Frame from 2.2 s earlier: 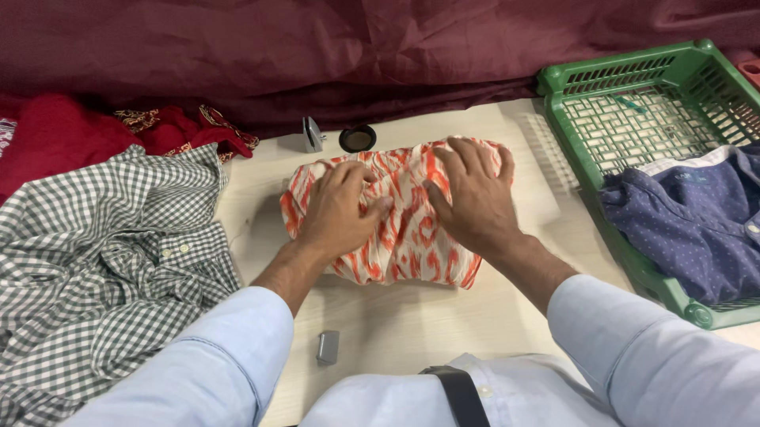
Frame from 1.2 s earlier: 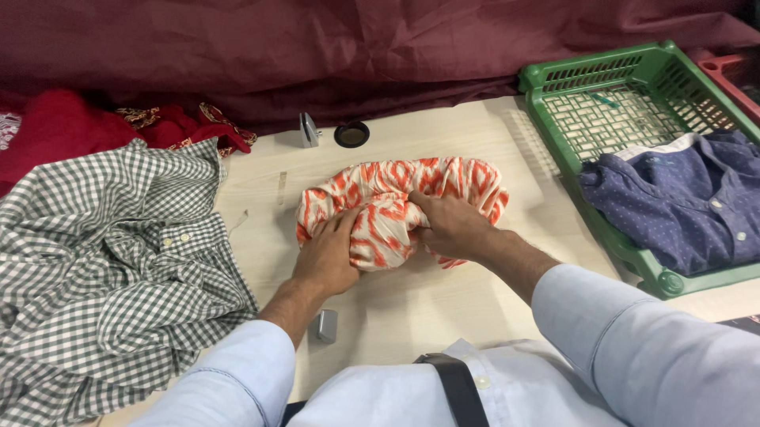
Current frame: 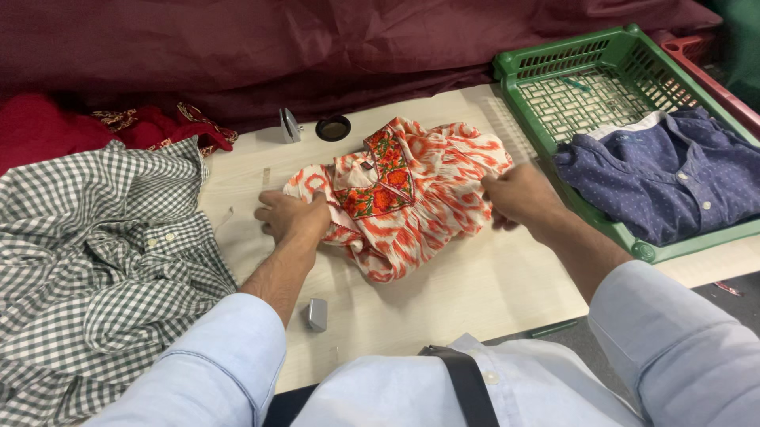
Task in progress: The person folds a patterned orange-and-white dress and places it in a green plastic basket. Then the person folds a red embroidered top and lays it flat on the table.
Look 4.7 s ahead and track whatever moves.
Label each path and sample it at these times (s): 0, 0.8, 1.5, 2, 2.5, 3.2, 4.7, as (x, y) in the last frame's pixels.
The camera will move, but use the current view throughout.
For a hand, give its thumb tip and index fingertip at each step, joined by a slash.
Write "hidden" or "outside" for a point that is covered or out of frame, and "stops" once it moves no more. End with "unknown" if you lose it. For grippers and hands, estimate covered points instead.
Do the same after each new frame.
orange-and-white patterned dress: (401, 199) (405, 223) (404, 222) (408, 223) (400, 235) (411, 237) (433, 240)
left hand: (328, 194)/(276, 199) (356, 195)/(350, 186) (353, 190)/(344, 187) (351, 197)/(310, 194) (353, 204)/(339, 227) (365, 215)/(351, 221) (382, 226)/(356, 230)
right hand: (485, 183)/(490, 202) (426, 157)/(460, 127) (442, 143)/(445, 164) (436, 147)/(453, 128) (423, 206)/(428, 182) (438, 207)/(458, 185) (457, 209)/(474, 186)

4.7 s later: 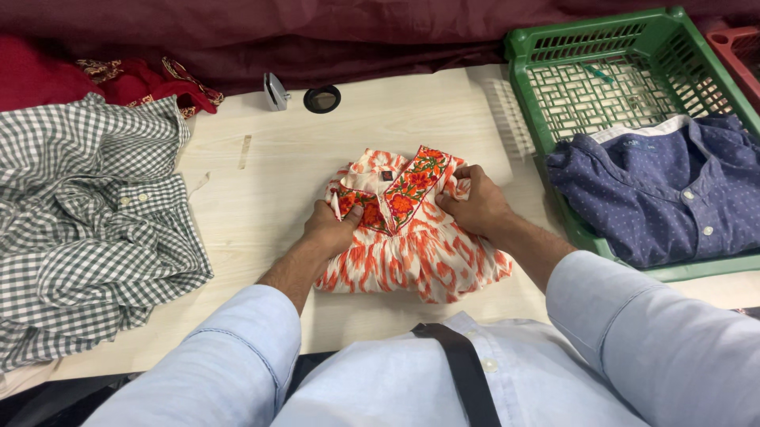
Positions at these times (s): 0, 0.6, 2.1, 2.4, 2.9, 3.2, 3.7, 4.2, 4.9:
orange-and-white patterned dress: (410, 229) (415, 229) (596, 87) (601, 88) (624, 83) stops
left hand: (360, 209)/(335, 210) (361, 204)/(335, 208) (583, 127)/(560, 101) (564, 135)/(550, 134) (474, 210)/(446, 187) (442, 259)/(411, 200) (422, 266)/(402, 203) unknown
right hand: (438, 199)/(461, 176) (443, 208)/(481, 178) (664, 102)/(667, 100) (681, 109)/(682, 92) (559, 150)/(560, 110) (498, 263)/(490, 206) (487, 269)/(473, 202) (483, 268)/(469, 201) (480, 260)/(463, 199)

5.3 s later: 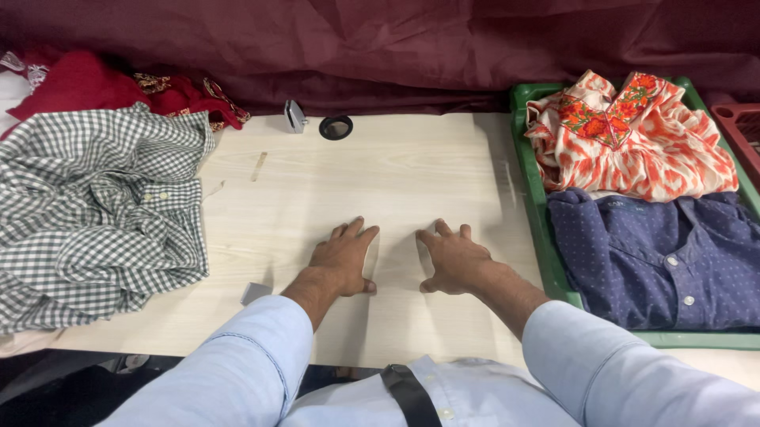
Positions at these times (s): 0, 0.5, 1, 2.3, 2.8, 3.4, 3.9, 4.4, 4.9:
red embroidered top: (109, 89) (109, 89) (109, 89) (109, 89) (109, 89) (109, 89) (126, 119) (119, 112) (219, 140)
green-and-white checked shirt: (101, 216) (101, 216) (101, 216) (101, 216) (109, 227) (120, 236) (121, 258) (100, 241) (98, 229)
left hand: (373, 295)/(374, 229) (301, 263)/(311, 229) (269, 256)/(265, 231) (219, 233)/(212, 210) (216, 174)/(203, 153) (172, 121)/(171, 113) (188, 172)/(176, 152) (200, 162)/(190, 160) (218, 166)/(224, 164)
right hand: (427, 293)/(418, 232) (352, 290)/(354, 234) (334, 279)/(329, 233) (336, 269)/(346, 236) (302, 217)/(317, 197) (227, 140)/(238, 118) (214, 131)/(212, 115) (259, 157)/(259, 159) (443, 224)/(447, 230)

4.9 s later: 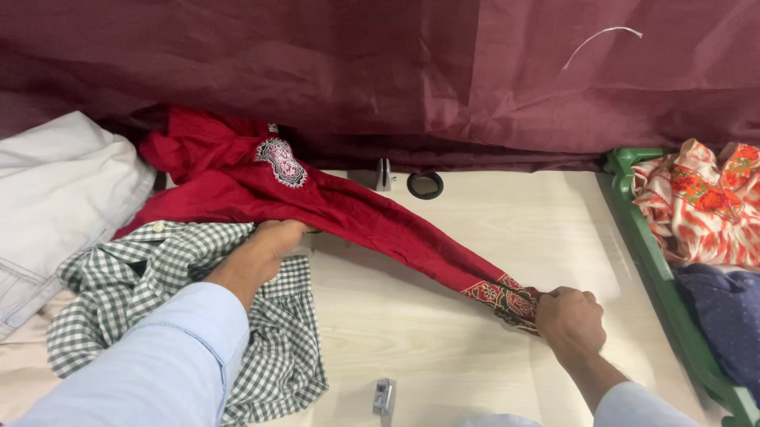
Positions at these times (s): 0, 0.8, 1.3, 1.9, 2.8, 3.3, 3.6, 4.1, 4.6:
red embroidered top: (303, 196) (380, 233) (476, 259) (493, 266) (491, 286) (503, 302) (508, 305) stops
green-and-white checked shirt: (172, 291) (183, 308) (195, 315) (192, 306) (239, 350) stops
left hand: (305, 224)/(303, 219) (453, 257)/(464, 258) (343, 301)/(320, 292) (321, 273)/(279, 260) (409, 310)/(419, 273) (417, 331)/(422, 298) (425, 337)/(426, 305) (431, 333)/(431, 309) (429, 332)/(432, 312)
right hand: (550, 294)/(549, 298) (446, 253)/(442, 235) (553, 287)/(585, 254) (465, 317)/(470, 264) (457, 318)/(452, 302) (507, 367)/(505, 321) (515, 376)/(519, 330) (508, 370)/(518, 332) (561, 343)/(619, 288)

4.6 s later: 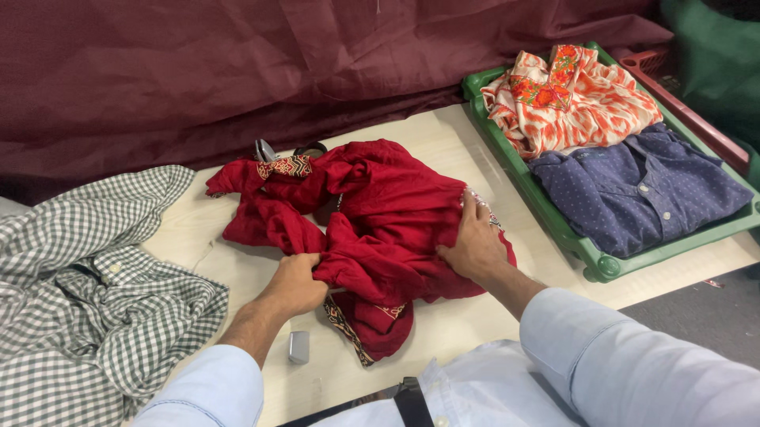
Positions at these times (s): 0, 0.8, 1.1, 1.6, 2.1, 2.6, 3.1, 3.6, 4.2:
red embroidered top: (368, 225) (364, 212) (364, 213) (349, 225) (365, 219) (361, 221) (353, 241) (374, 243) (371, 237)
left hand: (324, 279)/(328, 262) (212, 241)/(203, 231) (201, 242)/(182, 237) (283, 276)/(282, 254) (276, 268)/(264, 224) (243, 248)/(238, 236) (238, 275)/(231, 263) (240, 273)/(238, 269) (234, 281)/(220, 288)
right hand: (439, 252)/(472, 190) (504, 167)/(516, 178) (522, 147)/(513, 147) (433, 201)/(435, 203) (512, 146)/(503, 145) (517, 132)/(511, 137) (444, 265)/(444, 216) (457, 218)/(469, 208) (448, 192)/(464, 194)

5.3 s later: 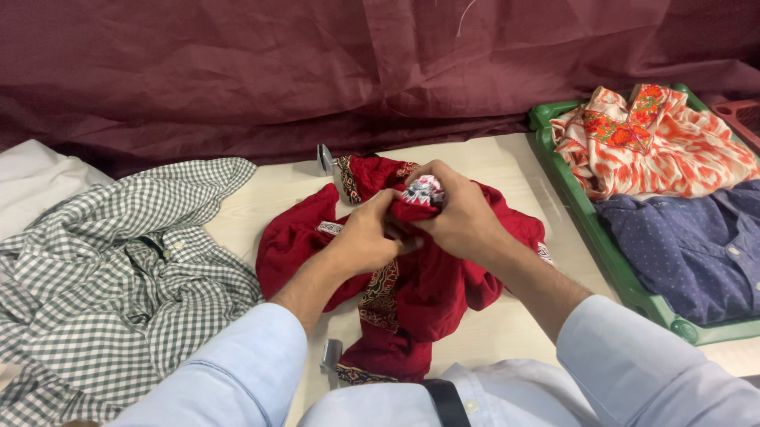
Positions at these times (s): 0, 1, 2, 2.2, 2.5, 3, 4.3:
red embroidered top: (410, 267) (392, 252) (390, 239) (381, 234) (378, 242) (358, 233) (374, 242)
left hand: (416, 244)/(407, 211) (260, 169)/(290, 181) (311, 191)/(317, 172) (278, 176)/(291, 166) (306, 198)/(334, 188) (256, 128)/(247, 141) (318, 215)/(321, 203)
right hand: (407, 219)/(412, 181) (474, 259)/(462, 222) (526, 204)/(509, 188) (551, 194)/(541, 175) (553, 176)/(537, 160) (474, 245)/(474, 239) (444, 175)/(452, 173)

